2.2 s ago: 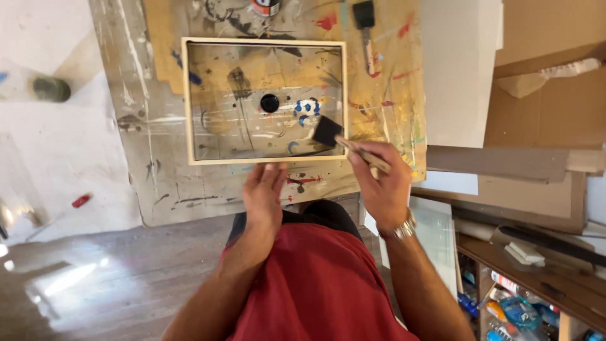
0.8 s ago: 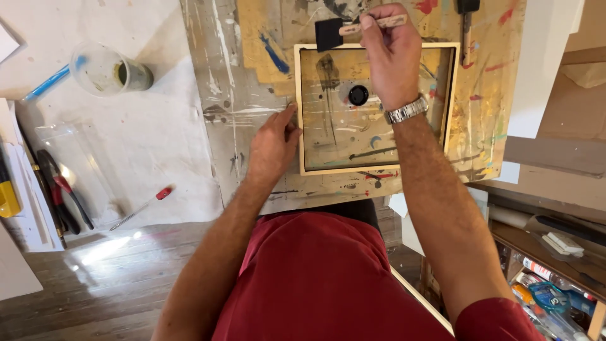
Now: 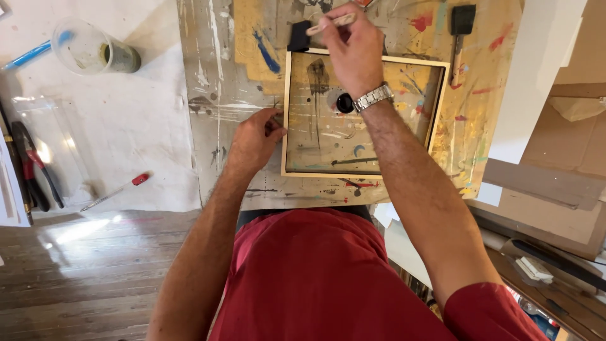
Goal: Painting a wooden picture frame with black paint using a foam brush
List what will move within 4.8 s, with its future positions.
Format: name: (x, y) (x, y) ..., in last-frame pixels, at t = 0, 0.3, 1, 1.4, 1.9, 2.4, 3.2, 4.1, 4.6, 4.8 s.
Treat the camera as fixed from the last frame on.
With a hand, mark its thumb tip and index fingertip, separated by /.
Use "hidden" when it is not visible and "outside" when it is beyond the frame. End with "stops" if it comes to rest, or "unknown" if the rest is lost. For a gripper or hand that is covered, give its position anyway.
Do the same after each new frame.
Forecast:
black foam brush with wooden handle: (313, 30) (313, 31) (318, 34) (406, 47) (394, 38) (352, 35) (308, 35) (468, 52) (503, 54) (490, 55)
right hand: (323, 21)/(324, 24) (321, 24)/(324, 23) (329, 26)/(330, 25) (421, 38)/(423, 37) (413, 29)/(415, 24) (364, 28)/(364, 24) (319, 30)/(321, 27) (486, 48)/(485, 49) (523, 49)/(518, 52) (512, 50)/(510, 51)

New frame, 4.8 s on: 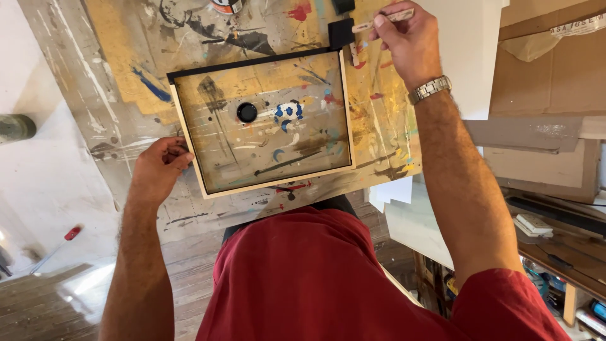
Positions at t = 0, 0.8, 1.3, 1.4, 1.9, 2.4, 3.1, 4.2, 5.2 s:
black foam brush with wooden handle: (361, 27) (392, 30) (365, 66) (360, 61) (363, 76) (367, 97) (366, 115) (368, 124) (373, 172)
right hand: (378, 17)/(378, 18) (423, 17)/(413, 26) (371, 73)/(367, 63) (363, 67)/(361, 54) (369, 72)/(366, 71) (371, 94)/(369, 91) (370, 109)/(368, 112) (369, 129)/(364, 125) (376, 173)/(374, 171)

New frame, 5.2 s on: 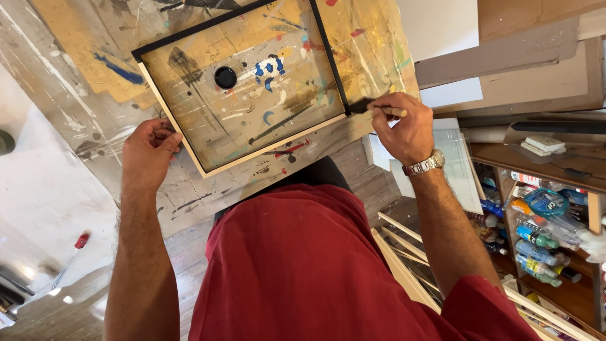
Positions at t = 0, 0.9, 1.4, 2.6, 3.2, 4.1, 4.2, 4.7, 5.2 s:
black foam brush with wooden handle: (373, 108) (238, 79) (236, 181) (336, 133) (232, 95) (368, 115) (360, 117) (344, 124) (327, 125)
left hand: (181, 136)/(170, 124) (187, 150)/(159, 110) (192, 143)/(166, 111) (192, 138)/(169, 126) stops
right hand: (376, 108)/(374, 106) (248, 94)/(241, 80) (242, 179)/(244, 178) (338, 131)/(338, 131) (240, 111)/(234, 111) (366, 119)/(371, 118) (358, 122)/(361, 120) (336, 132)/(338, 131) (328, 133)/(327, 130)

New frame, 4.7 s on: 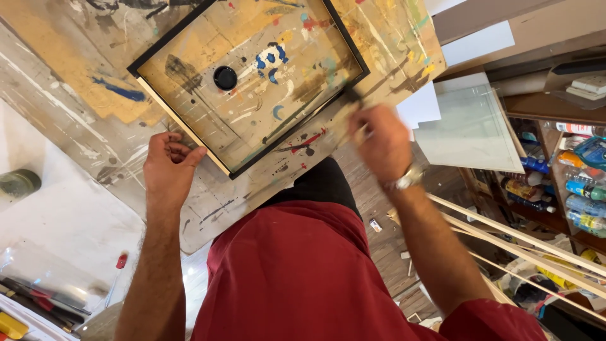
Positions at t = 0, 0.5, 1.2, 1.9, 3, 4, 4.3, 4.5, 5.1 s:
black foam brush with wooden handle: (358, 110) (340, 115) (253, 191) (251, 182) (250, 185) (372, 41) outside (383, 44) outside
right hand: (351, 119)/(353, 119) (342, 122)/(341, 120) (253, 195)/(257, 189) (251, 190)/(250, 181) (249, 186)/(253, 179) (368, 19)/(370, 26) outside (385, 48)/(387, 43) outside

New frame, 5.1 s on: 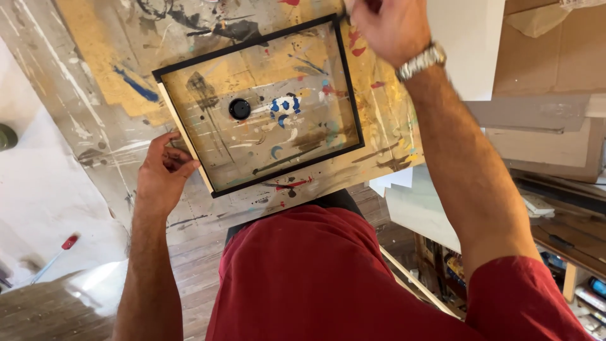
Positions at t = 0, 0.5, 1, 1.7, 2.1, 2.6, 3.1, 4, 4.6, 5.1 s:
black foam brush with wooden handle: (347, 11) (205, 54) (241, 25) (378, 2) (363, 33) (360, 28) (408, 172) (319, 174) (371, 149) (196, 111)
rectangular wooden picture frame: (262, 109) (260, 108) (259, 108) (262, 106) (261, 106) (260, 106) (265, 108) (261, 112) (296, 137) (233, 126)
left hand: (197, 164)/(179, 134) (195, 163)/(178, 136) (194, 163)/(179, 136) (197, 162)/(179, 135) (195, 162)/(178, 135) (194, 162)/(177, 137) (176, 155)/(173, 138) (226, 49)/(220, 40) (197, 161)/(222, 151) (229, 221)/(246, 201)
right hand: outside/(357, 1) (214, 50)/(211, 39) (252, 16)/(253, 9) (394, 10)/(387, 2) (371, 34)/(365, 30) (368, 29)/(361, 29) (422, 177)/(415, 171) (332, 188)/(331, 185) (391, 162)/(387, 155) (200, 98)/(198, 101)

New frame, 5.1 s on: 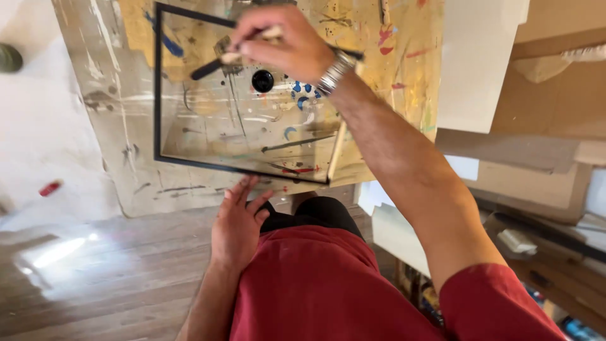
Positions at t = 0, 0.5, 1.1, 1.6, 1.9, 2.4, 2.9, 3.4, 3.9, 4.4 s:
black foam brush with wooden handle: (228, 59) (296, 88) (272, 96) (370, 43) (365, 72) (366, 39) (358, 118) (357, 140) (354, 151) (357, 146)
left hand: (228, 193)/(248, 177) (257, 198)/(260, 187) (231, 191)/(230, 182) (280, 195)/(286, 190) (270, 191)/(276, 187) (268, 193)/(274, 186) (268, 197)/(275, 179) stops
right hand: (236, 46)/(232, 49) (313, 104)/(298, 96) (284, 110)/(271, 107) (375, 50)/(374, 39) (372, 70)/(366, 68) (370, 45)/(367, 36) (366, 117)/(361, 118) (363, 136)/(362, 139) (356, 153)/(356, 156) (363, 154)/(358, 151)

